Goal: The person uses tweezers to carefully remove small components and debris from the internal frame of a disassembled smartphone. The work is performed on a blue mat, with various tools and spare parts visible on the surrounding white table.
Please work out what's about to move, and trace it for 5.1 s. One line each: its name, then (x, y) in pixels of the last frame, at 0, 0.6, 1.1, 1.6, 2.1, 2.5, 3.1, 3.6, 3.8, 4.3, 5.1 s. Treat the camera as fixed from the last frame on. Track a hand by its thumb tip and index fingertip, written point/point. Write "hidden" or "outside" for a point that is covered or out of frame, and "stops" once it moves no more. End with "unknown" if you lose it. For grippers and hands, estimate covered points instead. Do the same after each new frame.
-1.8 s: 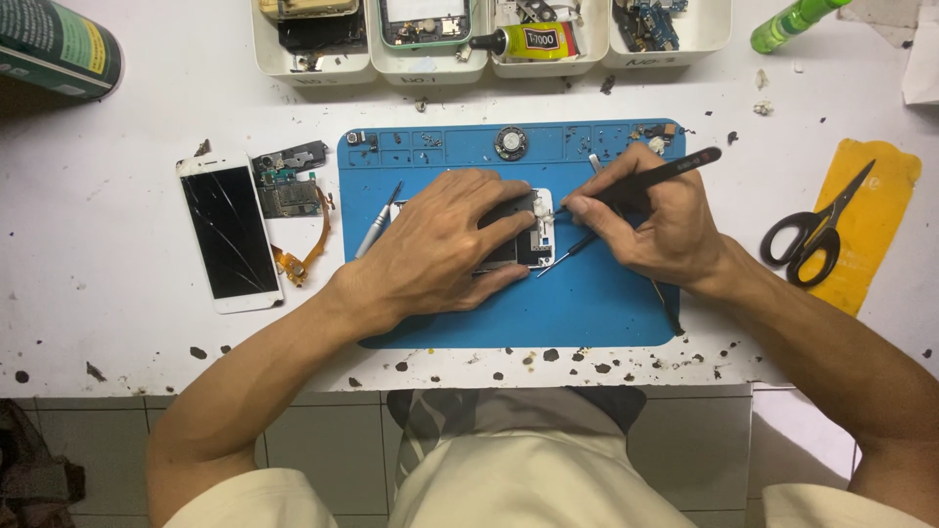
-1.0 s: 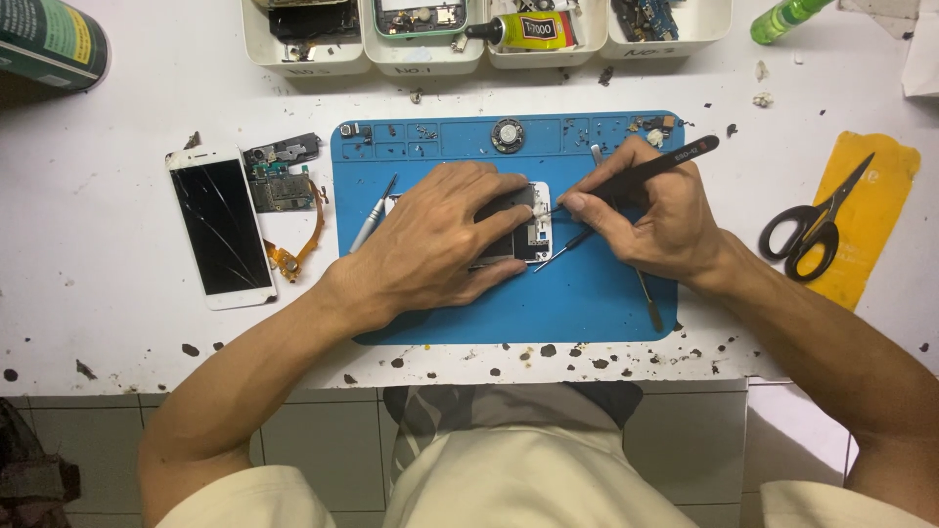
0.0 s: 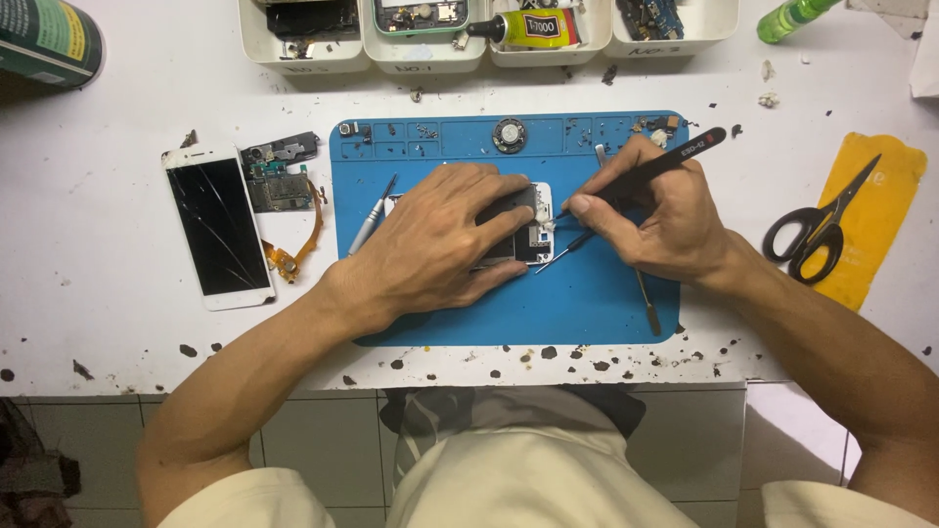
black tweezers: (640, 175) (635, 180) (638, 184) (638, 190) (637, 191) (639, 187) (629, 227) (630, 214) (629, 217) (635, 205) (638, 193)
right hand: (582, 199)/(590, 187) (573, 204)/(581, 195) (574, 206)/(583, 196) (571, 212)/(582, 203) (573, 213)/(584, 201) (573, 209)/(584, 197) (566, 227)/(577, 223) (564, 221)/(577, 217) (567, 218)/(579, 214) (568, 213)/(580, 209) (573, 203)/(584, 201)

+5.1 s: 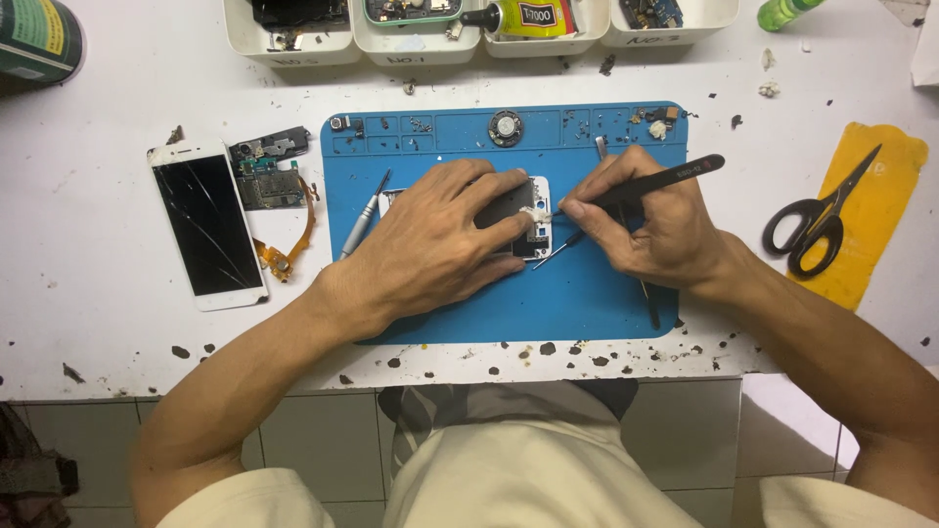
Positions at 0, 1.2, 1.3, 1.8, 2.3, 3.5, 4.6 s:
black tweezers: (638, 186) (628, 212) (629, 205) (635, 202) (646, 195) (639, 186) (647, 174)
right hand: (572, 197)/(583, 195) (562, 218)/(573, 211) (563, 213)/(574, 206) (566, 216)/(577, 209) (571, 216)/(582, 209) (568, 209)/(579, 195) (579, 196)/(578, 191)

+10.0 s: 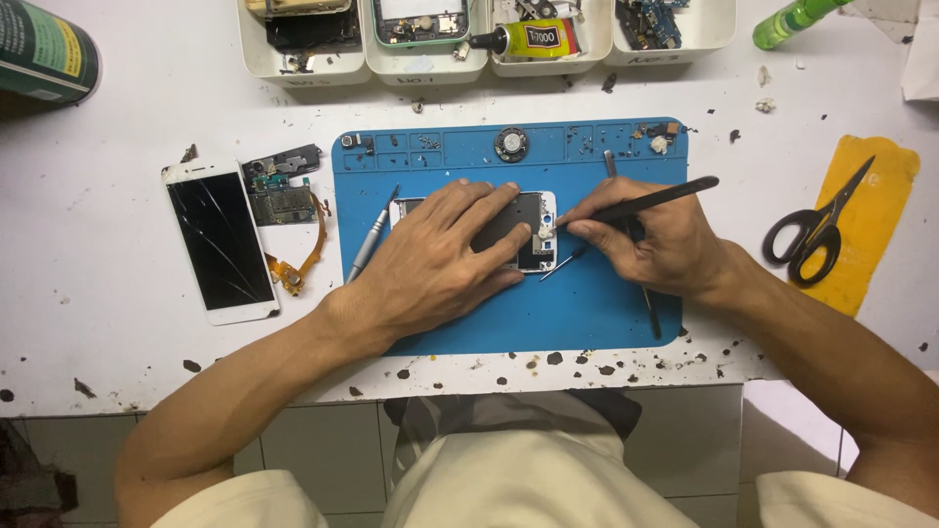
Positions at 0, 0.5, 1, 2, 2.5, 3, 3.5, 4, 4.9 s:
black tweezers: (635, 204) (636, 201) (651, 184) (634, 191) (634, 188) stops
right hand: (568, 217)/(569, 214) (571, 217)/(568, 215) (583, 201)/(582, 199) (572, 208)/(573, 210) (573, 211)/(572, 211) (574, 211)/(575, 210) (575, 208)/(573, 208) (573, 206)/(575, 205) (577, 203)/(575, 200)

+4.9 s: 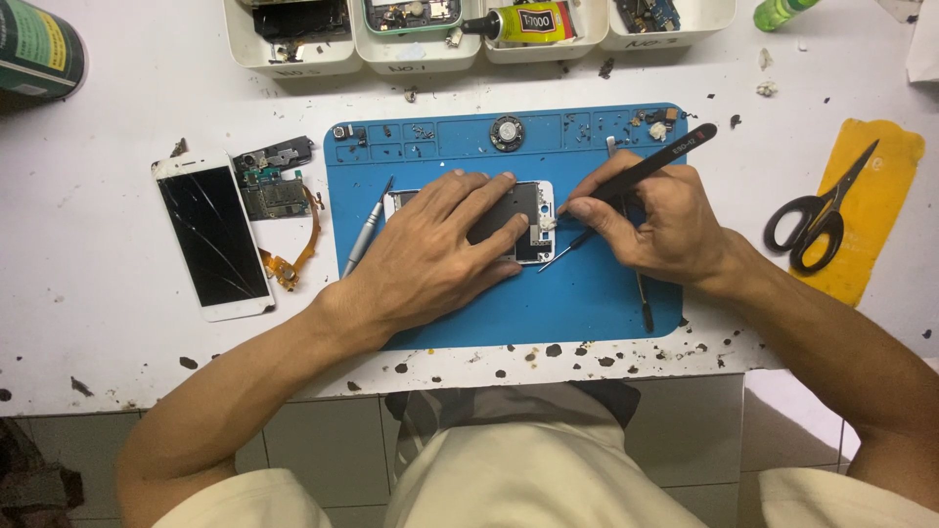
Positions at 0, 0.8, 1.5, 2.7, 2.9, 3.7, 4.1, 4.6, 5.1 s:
black tweezers: (637, 172) (636, 170) (646, 159) (628, 158) (644, 148) (641, 187) (642, 185) (638, 190) (635, 181)
right hand: (574, 192)/(572, 189) (572, 192)/(569, 193) (575, 190)/(571, 188) (563, 189)/(569, 182) (577, 179)/(583, 172) (573, 208)/(574, 200) (572, 202)/(575, 196) (570, 218)/(568, 205) (566, 214)/(568, 208)

